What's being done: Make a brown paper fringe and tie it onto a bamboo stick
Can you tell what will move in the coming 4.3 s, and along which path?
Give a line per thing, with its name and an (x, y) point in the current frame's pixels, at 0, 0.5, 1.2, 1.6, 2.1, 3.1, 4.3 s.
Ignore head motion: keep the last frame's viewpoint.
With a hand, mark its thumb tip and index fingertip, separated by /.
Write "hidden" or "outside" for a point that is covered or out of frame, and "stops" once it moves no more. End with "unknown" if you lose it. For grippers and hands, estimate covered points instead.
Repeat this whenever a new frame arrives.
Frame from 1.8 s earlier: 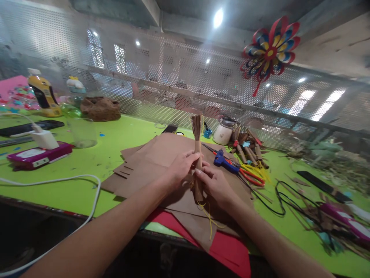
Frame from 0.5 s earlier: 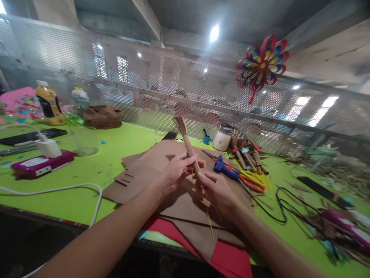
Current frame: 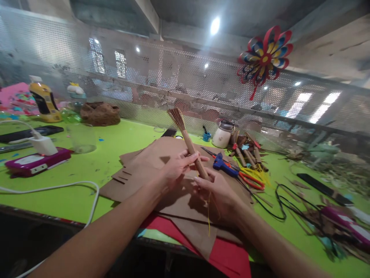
brown paper fringe roll with yellow string: (193, 152) (180, 146) (178, 149) (182, 145) (182, 148) (185, 146) (184, 142)
left hand: (199, 155)/(199, 157) (190, 148)/(185, 150) (181, 146)/(186, 148) (186, 150)/(184, 153) (184, 148)/(185, 151) (188, 151)/(187, 152) (188, 161)/(191, 144)
right hand: (196, 179)/(191, 173) (192, 187)/(186, 200) (184, 173)/(186, 178) (183, 170)/(187, 177) (188, 167)/(191, 172) (189, 170)/(186, 170) (196, 166)/(196, 169)

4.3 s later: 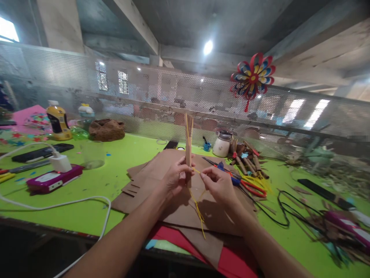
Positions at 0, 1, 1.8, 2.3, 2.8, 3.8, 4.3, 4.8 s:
brown paper fringe roll with yellow string: (188, 154) (190, 154) (185, 152) (193, 155) (193, 161) (183, 161) (175, 155) (197, 156)
left hand: (193, 172)/(194, 156) (195, 173)/(196, 158) (188, 163)/(196, 158) (195, 163)/(200, 167) (193, 163)/(199, 170) (183, 157)/(190, 162) (177, 154)/(182, 154) (199, 165)/(198, 161)
right hand: (201, 175)/(201, 178) (201, 178)/(198, 178) (194, 190)/(187, 193) (196, 197)/(193, 203) (197, 196)/(193, 203) (189, 214)/(196, 225) (203, 262)/(203, 264) (203, 166)/(200, 170)

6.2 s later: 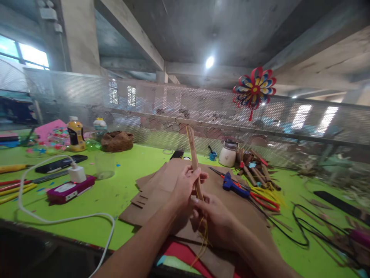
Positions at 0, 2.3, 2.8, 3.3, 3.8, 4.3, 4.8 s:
brown paper fringe roll with yellow string: (195, 168) (135, 178) (134, 182) stops
large brown paper sheet: (171, 183) (171, 183) (200, 200) (203, 187) (202, 184) (207, 180) (206, 173)
left hand: (200, 169)/(198, 172) (142, 177)/(134, 181) (150, 176)/(143, 170) (180, 196)/(182, 200) (180, 183)/(182, 178) (180, 173)/(180, 171) (185, 161)/(188, 157)
right hand: (194, 199)/(192, 201) (282, 263)/(271, 256) (241, 242)/(236, 244) (239, 217)/(234, 217) outside/(251, 249) (262, 238)/(253, 225) (241, 210)/(238, 206)

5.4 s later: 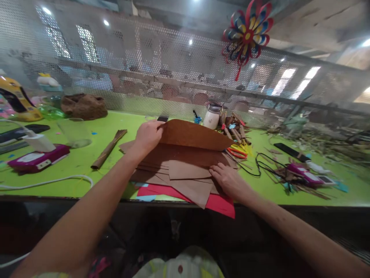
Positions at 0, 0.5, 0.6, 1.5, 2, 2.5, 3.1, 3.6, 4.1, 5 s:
large brown paper sheet: (188, 137) (182, 141) (180, 146) (162, 145) stops
small brown paper piece: (194, 168) (196, 191) (201, 195) (185, 153) (190, 144) (194, 144) (196, 145) (198, 146) (195, 139) (197, 138)
left hand: (162, 127)/(166, 125) (166, 149)/(170, 145) (166, 164)/(172, 154) (179, 128)/(190, 130) (185, 133)/(195, 139) (196, 140)/(200, 142) (197, 144)/(201, 145) (199, 151)/(196, 158) (196, 146)/(194, 151) (197, 148)/(196, 156)
right hand: (217, 176)/(209, 171) (228, 180)/(217, 173) (233, 177)/(224, 169) (191, 158)/(185, 148) (192, 148)/(191, 147) (199, 141)/(202, 146) (202, 141)/(202, 143) (205, 139)/(204, 141) unknown

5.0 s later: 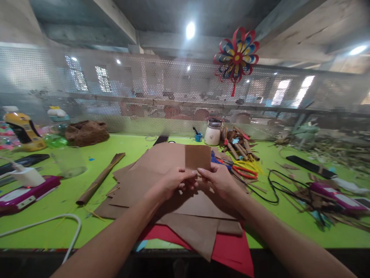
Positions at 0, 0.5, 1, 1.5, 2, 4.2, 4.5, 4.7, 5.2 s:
small brown paper piece: (198, 161) (197, 160) (196, 158) (194, 156) (194, 156) (172, 155) (167, 152) (163, 151) (164, 148)
red and yellow handled scissors: (239, 169) (239, 169) (239, 169) (239, 169) (239, 169) hidden (246, 153) (226, 165) (210, 175)
left hand: (198, 172)/(198, 182) (198, 173)/(196, 183) (196, 170)/(195, 175) (195, 170)/(193, 174) (193, 170)/(191, 177) (168, 156)/(166, 156) (162, 154)/(160, 152) (160, 153)/(158, 150) (159, 152)/(158, 149)
right hand: (198, 171)/(201, 174) (200, 170)/(199, 175) (197, 172)/(199, 175) (200, 168)/(202, 175) (204, 163)/(203, 175) unknown

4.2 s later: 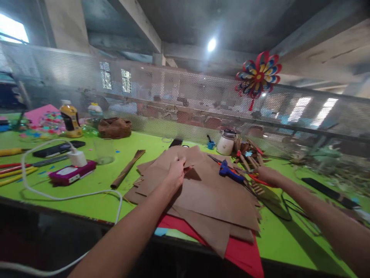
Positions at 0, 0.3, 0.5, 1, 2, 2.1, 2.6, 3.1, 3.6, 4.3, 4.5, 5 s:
small brown paper piece: (190, 157) (186, 153) (183, 152) (184, 149) (186, 149) (187, 149) (189, 150) (197, 152) (196, 152) (198, 155) stops
red and yellow handled scissors: hidden (261, 165) (242, 173) (228, 179) (229, 180) (229, 180) (229, 180) (226, 177) stops
left hand: (187, 157)/(185, 157) (182, 154)/(180, 152) (180, 153)/(179, 150) (179, 152)/(179, 150) (181, 152)/(180, 149) (182, 152)/(181, 150) (184, 154)/(184, 151) (193, 155)/(191, 150) (193, 155)/(191, 150) (196, 158)/(194, 151) stops

